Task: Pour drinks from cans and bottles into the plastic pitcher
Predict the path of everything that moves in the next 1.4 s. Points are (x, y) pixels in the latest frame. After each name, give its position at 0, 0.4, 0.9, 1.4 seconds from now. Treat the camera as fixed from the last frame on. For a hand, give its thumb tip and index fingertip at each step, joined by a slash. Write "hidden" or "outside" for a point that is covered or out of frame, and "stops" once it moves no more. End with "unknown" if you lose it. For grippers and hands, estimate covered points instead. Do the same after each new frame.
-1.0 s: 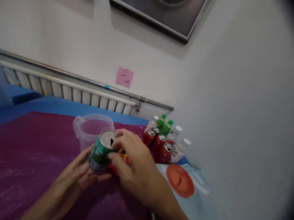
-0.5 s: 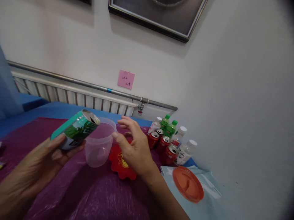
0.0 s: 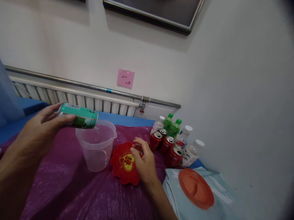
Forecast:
left hand: (76, 113)/(69, 102) (87, 109)/(79, 97) (85, 114)/(74, 99) (87, 113)/(77, 100)
right hand: (133, 149)/(131, 142) (134, 154)/(132, 147) (131, 155)/(129, 150) (131, 155)/(128, 151)

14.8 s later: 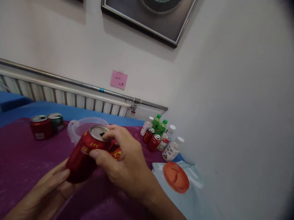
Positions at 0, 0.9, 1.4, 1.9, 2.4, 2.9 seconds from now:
red can with yellow lettering: (88, 154) (82, 128) (80, 117) (81, 115) (77, 112) (75, 112)
right hand: (91, 151)/(98, 141) (124, 145)/(124, 139) (118, 153)/(117, 146) (68, 210)/(71, 204) (72, 205)/(77, 200) (75, 203)/(77, 200)

